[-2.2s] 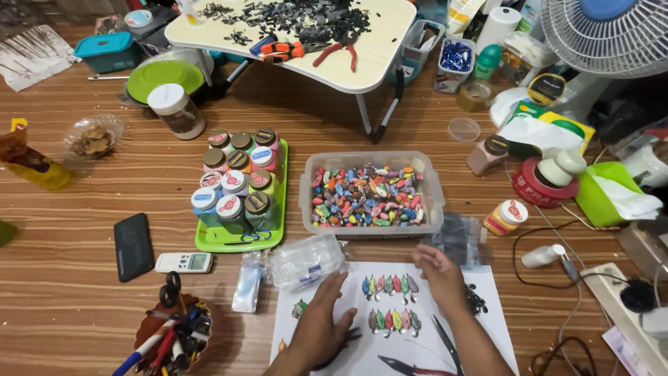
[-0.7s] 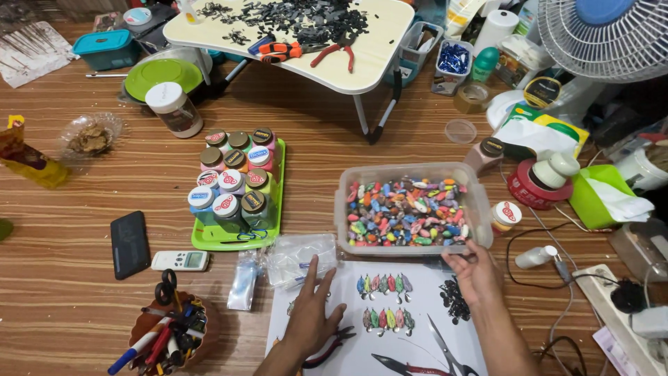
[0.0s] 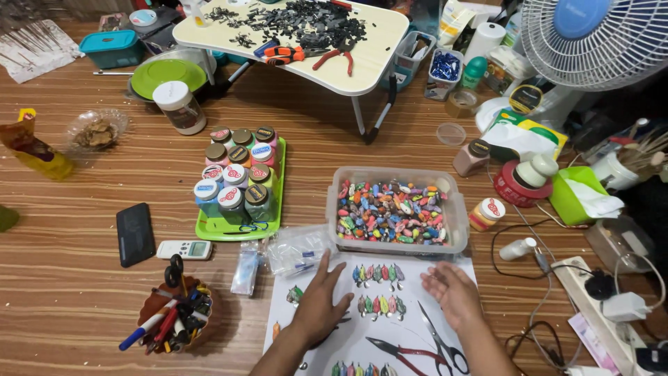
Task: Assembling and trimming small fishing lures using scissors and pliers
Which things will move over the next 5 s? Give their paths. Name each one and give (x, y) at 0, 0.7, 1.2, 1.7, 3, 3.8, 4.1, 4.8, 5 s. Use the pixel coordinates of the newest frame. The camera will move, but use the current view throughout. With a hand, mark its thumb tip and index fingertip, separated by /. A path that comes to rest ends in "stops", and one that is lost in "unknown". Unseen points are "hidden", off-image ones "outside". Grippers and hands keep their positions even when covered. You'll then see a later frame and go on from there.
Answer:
small blue lure body: hidden hidden hidden hidden hidden hidden hidden (400, 287) (401, 309)
left hand: (349, 299)/(343, 266) (360, 297)/(350, 277) (356, 283)/(350, 251) (352, 284)/(344, 245) (362, 291)/(357, 251) (362, 292)/(356, 251) (363, 291)/(357, 252) (392, 300)/(396, 281) (394, 319)/(398, 300)
right hand: (443, 267)/(439, 263) (428, 282)/(423, 275) (418, 274)/(412, 247) (424, 273)/(416, 248) (385, 243)/(387, 229) (414, 241)/(408, 228) (414, 241)/(406, 234) (399, 302)/(416, 282) (399, 328)/(417, 306)

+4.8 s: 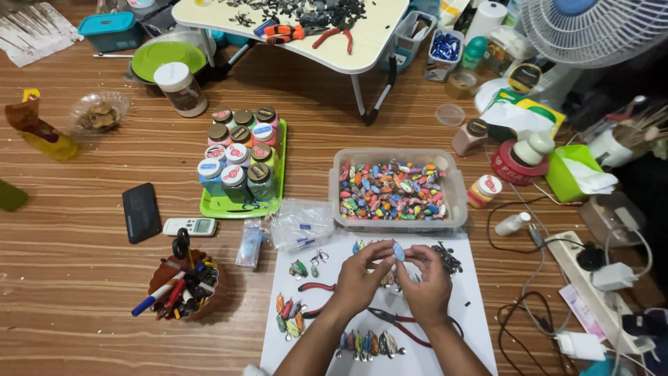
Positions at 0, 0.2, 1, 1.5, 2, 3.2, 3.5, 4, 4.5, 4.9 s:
black-handled scissors: hidden hidden (436, 320) (451, 310) (407, 318) (395, 330) stops
small blue lure body: (399, 252) (400, 271) (353, 293) (362, 292) (367, 265) (367, 263) (369, 264) (365, 263) stops
left hand: (391, 263)/(395, 246) (393, 279)/(397, 263) (353, 304)/(354, 287) (364, 304)/(365, 281) (361, 273)/(361, 259) (362, 269)/(370, 253) (363, 271)/(371, 255) (361, 271)/(369, 255) stops
right hand: (398, 267)/(414, 247) (397, 289)/(416, 268) (446, 332)/(454, 332) (458, 318)/(466, 315) (407, 335)/(398, 340) (403, 351)/(398, 362) (407, 349)/(405, 365) (403, 351)/(402, 360) (404, 351)/(408, 364) (406, 347)/(410, 365)

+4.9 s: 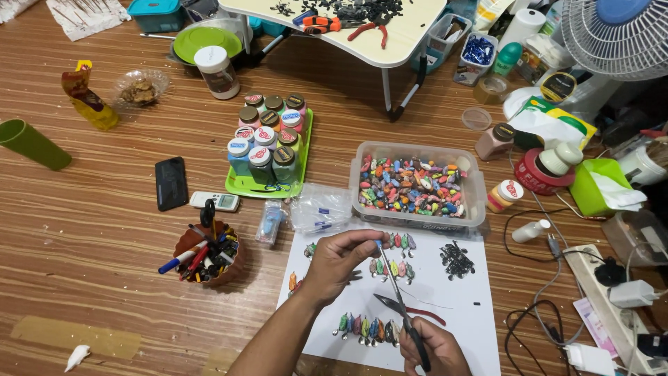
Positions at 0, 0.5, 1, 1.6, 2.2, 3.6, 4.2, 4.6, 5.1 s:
black-handled scissors: (403, 310) (410, 313) (405, 312) (407, 313) (420, 313) (408, 304) (407, 305) (405, 307) (413, 306)
small blue lure body: (378, 243) (373, 237) (378, 246) (377, 247) (370, 247) (376, 269) (380, 273) stops
left hand: (373, 249)/(381, 237) (365, 241)/(370, 214) (372, 250)/(381, 239) (372, 252)/(380, 239) (365, 253)/(374, 239) (382, 279)/(380, 262) stops
right hand: (412, 331)/(414, 348) (417, 342)/(415, 350) (413, 346)/(412, 351) (416, 340)/(415, 350) (436, 346)/(426, 358) (417, 340)/(438, 340) (417, 343)/(435, 350) (414, 345)/(436, 353) (423, 341)/(443, 351)

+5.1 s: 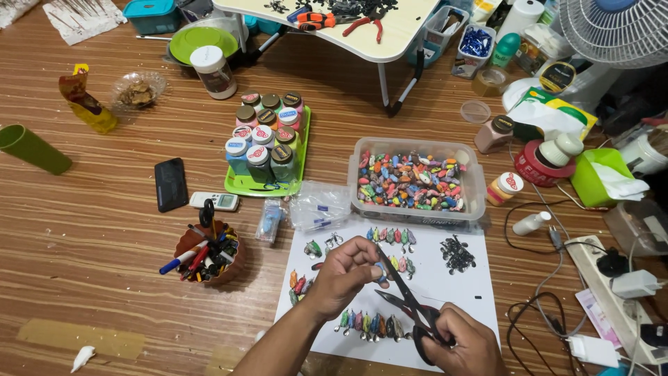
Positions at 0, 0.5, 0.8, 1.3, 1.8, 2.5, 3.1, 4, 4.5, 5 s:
black-handled scissors: (412, 303) (427, 288) (428, 285) (430, 284) (442, 309) (438, 315) (434, 302) stops
small blue lure body: (380, 270) (382, 259) (384, 262) (384, 265) (376, 266) (372, 257) (368, 241) (372, 244) (368, 246) (374, 265)
left hand: (376, 273)/(375, 260) (388, 273)/(385, 252) (388, 277)/(385, 254) (387, 279)/(387, 257) (375, 279)/(378, 266) (374, 264)/(376, 251) (372, 252)/(373, 236) (374, 253)/(375, 238) (374, 253)/(377, 241) (363, 261)/(375, 259)
right hand: (423, 337)/(443, 347) (433, 323)/(445, 329) (435, 321)/(447, 325) (441, 319)/(450, 319) (452, 323)/(460, 324) (458, 332)/(460, 325) (452, 259)/(457, 251) (452, 255)/(455, 258) (457, 255)/(459, 258) (458, 245)/(457, 242)

